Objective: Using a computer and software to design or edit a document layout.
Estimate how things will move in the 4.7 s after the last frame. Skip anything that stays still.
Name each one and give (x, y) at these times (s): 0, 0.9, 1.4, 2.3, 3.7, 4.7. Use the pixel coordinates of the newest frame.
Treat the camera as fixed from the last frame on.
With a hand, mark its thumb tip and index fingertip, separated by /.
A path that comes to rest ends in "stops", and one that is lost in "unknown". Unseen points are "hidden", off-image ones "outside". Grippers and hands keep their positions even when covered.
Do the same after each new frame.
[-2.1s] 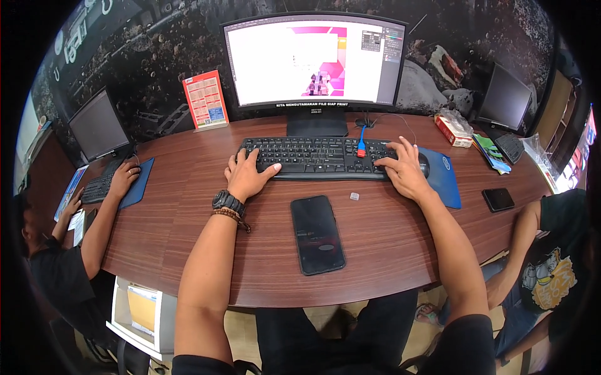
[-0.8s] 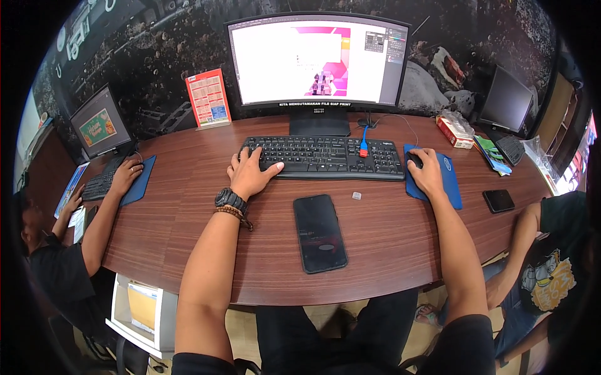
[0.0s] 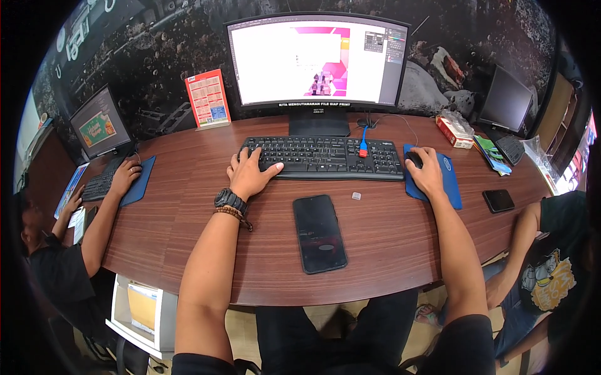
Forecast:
right hand: (408, 161)/(413, 150) (409, 164)/(410, 153) (410, 164)/(411, 153) (413, 163)/(414, 154) (303, 156)/(305, 151) (412, 163)/(414, 153)

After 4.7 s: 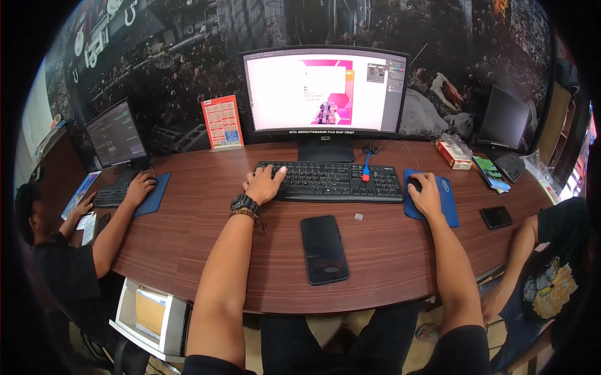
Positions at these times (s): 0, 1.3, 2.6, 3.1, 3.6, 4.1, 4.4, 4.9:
left hand: (285, 172)/(269, 172) (287, 189)/(264, 171) (288, 190)/(268, 174) (289, 184)/(265, 180) (292, 190)/(266, 174) stops

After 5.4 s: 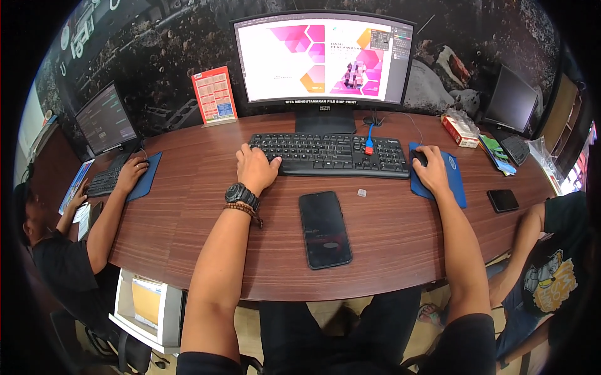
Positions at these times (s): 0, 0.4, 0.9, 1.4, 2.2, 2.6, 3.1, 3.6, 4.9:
left hand: (278, 159)/(259, 156) (277, 163)/(294, 154) (276, 160)/(275, 143) (281, 159)/(269, 145) (280, 163)/(299, 155) (283, 161)/(287, 145) (289, 163)/(266, 144) unknown

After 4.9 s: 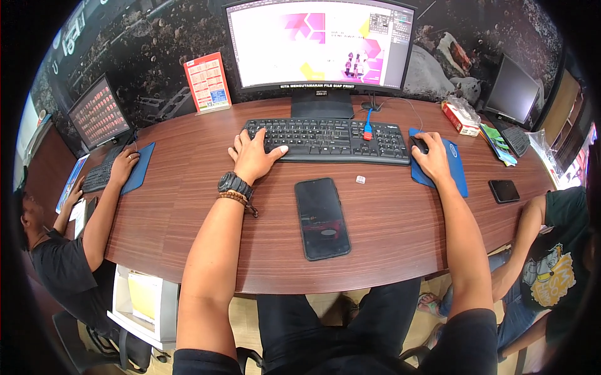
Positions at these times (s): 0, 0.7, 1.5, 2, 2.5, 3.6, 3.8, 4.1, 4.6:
right hand: (416, 147)/(418, 136) (417, 148)/(418, 137) (418, 149)/(418, 138) (417, 149)/(418, 137) (418, 149)/(418, 138) (385, 158)/(379, 153) (385, 157)/(379, 152) (385, 158)/(380, 153) (414, 143)/(415, 134)

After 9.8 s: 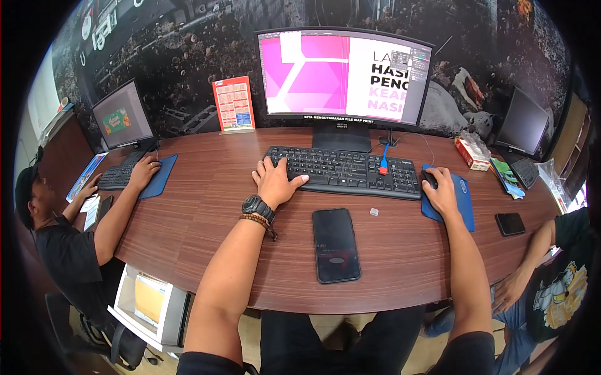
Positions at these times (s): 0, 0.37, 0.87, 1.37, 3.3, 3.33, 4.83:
left hand: (306, 178)/(283, 160) (306, 179)/(282, 160) (298, 174)/(282, 160) (304, 180)/(270, 160) stops

